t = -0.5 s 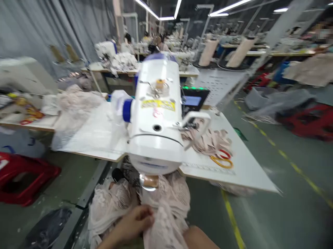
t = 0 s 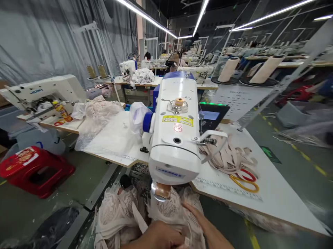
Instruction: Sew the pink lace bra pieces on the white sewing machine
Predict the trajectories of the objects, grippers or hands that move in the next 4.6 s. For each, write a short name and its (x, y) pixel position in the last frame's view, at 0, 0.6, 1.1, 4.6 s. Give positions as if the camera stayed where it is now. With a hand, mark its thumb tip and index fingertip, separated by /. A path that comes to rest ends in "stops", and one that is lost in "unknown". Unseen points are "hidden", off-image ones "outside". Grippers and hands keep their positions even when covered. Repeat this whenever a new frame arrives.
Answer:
pink lace bra: (174, 218) (170, 209) (170, 209) (169, 202)
left hand: outside (157, 183)/(153, 192) (152, 178)/(149, 188) (148, 176)/(148, 175)
right hand: outside/(180, 207) (171, 187)/(169, 181) (172, 187)/(171, 180) (193, 195)/(188, 191)

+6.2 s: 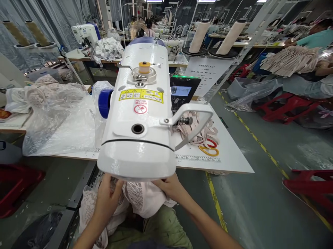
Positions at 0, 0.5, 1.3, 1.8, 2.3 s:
pink lace bra: (145, 196) (146, 192) (155, 193) stops
pink lace bra: (91, 210) (91, 210) (102, 210) (89, 216) outside
left hand: (122, 180)/(121, 171) (140, 206)/(129, 185) (106, 200)/(103, 197) (93, 219)/(87, 237) (133, 217)/(134, 222)
right hand: (150, 178)/(158, 186) (159, 183)/(167, 192) (177, 183)/(176, 175) (147, 198)/(149, 181) outside

